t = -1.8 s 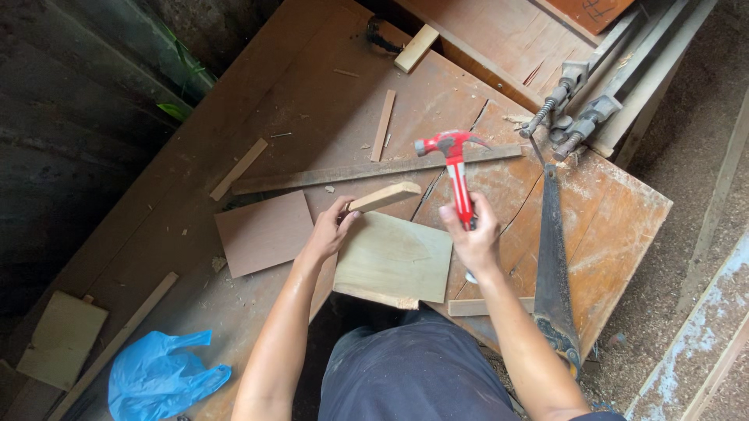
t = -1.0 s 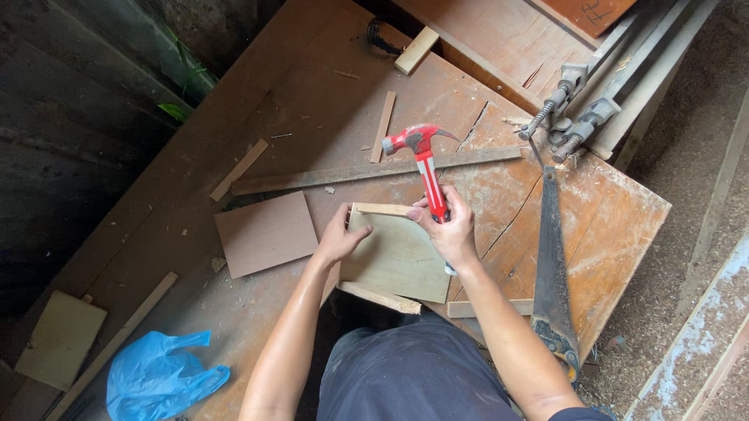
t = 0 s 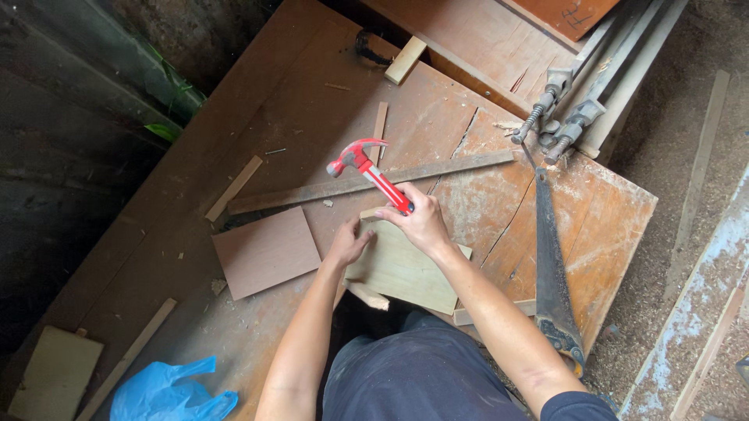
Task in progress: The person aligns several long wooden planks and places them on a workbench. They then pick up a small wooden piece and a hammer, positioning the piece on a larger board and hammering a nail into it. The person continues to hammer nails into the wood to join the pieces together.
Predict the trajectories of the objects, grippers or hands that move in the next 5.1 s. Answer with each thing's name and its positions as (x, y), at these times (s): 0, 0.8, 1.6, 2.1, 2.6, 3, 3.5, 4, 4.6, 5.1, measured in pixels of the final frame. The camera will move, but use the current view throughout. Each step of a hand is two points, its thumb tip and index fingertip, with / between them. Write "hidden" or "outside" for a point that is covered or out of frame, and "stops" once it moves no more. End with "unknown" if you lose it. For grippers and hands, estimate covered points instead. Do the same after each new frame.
red claw hammer: (376, 178) (369, 176) (441, 221) (427, 218) (437, 212) (449, 212) (411, 225) (438, 219) (406, 230) (417, 211)
pale plywood board with attached leg: (407, 268) (399, 257) (373, 238) stops
short pale wooden piece: (374, 215) (382, 211) (382, 211) (373, 207) (370, 209) (370, 208) (366, 210) (365, 211) (356, 211) (358, 207)
left hand: (373, 233)/(364, 215) (399, 215)/(394, 212) (397, 213)/(387, 212) (390, 210)/(378, 210) (384, 210)/(370, 210) (386, 207)/(369, 210) (382, 208)/(369, 208) (378, 201)/(363, 206) (372, 206)/(358, 209) (372, 203)/(356, 206)
right hand: (378, 213)/(390, 192) (383, 197)/(386, 188) (445, 234)/(448, 219) (440, 238)/(442, 223) (443, 228)/(448, 214) (449, 225)/(460, 207) (424, 243)/(425, 227) (440, 231)/(443, 215) (414, 243)/(412, 229) (420, 227)/(425, 213)

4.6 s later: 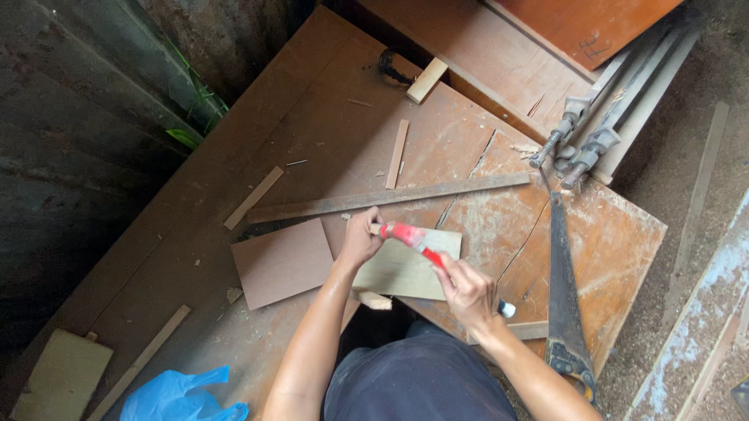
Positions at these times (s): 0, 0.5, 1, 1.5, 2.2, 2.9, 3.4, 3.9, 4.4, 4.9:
red claw hammer: (428, 253) (444, 235) (453, 223) (456, 226) (433, 241) (435, 241) (435, 241) (445, 234) (444, 250) (447, 240)
pale plywood board with attached leg: (406, 263) (406, 263) (402, 261) (398, 249) (427, 249) (432, 250) (424, 248) (384, 226) (370, 243) (387, 240)
short pale wooden piece: (377, 229) (379, 225) (369, 227) (390, 236) (401, 265) (405, 270) (405, 272) (380, 248) (337, 226) (351, 220)
left hand: (393, 225)/(379, 227) (392, 222)/(376, 224) (367, 238)/(344, 226) (359, 217)/(355, 213) (372, 225)/(371, 214) (390, 260)/(383, 217) (405, 264)/(388, 221) (357, 228)/(339, 196) (296, 216)/(311, 211) (325, 225)/(324, 217)
right hand: (435, 266)/(434, 252) (446, 251)/(452, 238) (456, 241)/(457, 236) (457, 247)/(447, 237) (412, 284)/(426, 258) (405, 286)/(427, 261) (408, 288)/(429, 260) (428, 266)/(436, 249) (447, 269)/(454, 259) (451, 263)/(456, 256)

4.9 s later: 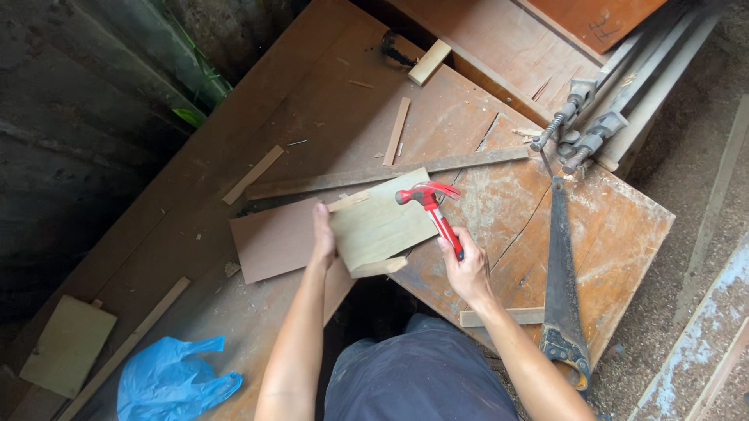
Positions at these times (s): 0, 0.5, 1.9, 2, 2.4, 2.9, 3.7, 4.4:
red claw hammer: (438, 218) (460, 219) (456, 198) (462, 196) (464, 208) (497, 196) (446, 220) (453, 235)
pale plywood board with attached leg: (382, 220) (418, 220) (418, 220) (418, 220) (412, 220) (425, 157) (430, 209) (432, 225)
short pale wooden piece: (348, 202) (383, 204) (382, 201) (380, 203) (376, 205) (398, 221) (374, 243) (387, 261)
left hand: (321, 206)/(321, 200) (373, 217)/(364, 191) (392, 199)/(379, 205) (391, 201)/(381, 200) (377, 228)/(358, 223) (368, 174)/(365, 167) (380, 217)/(381, 206) (397, 272)/(391, 246)
right hand: (441, 239)/(447, 234) (463, 241)/(468, 236) (456, 217)/(461, 204) (459, 218)/(465, 209) (461, 227)/(463, 223) (489, 215)/(485, 209) (443, 239)/(440, 229) (456, 256)/(456, 249)

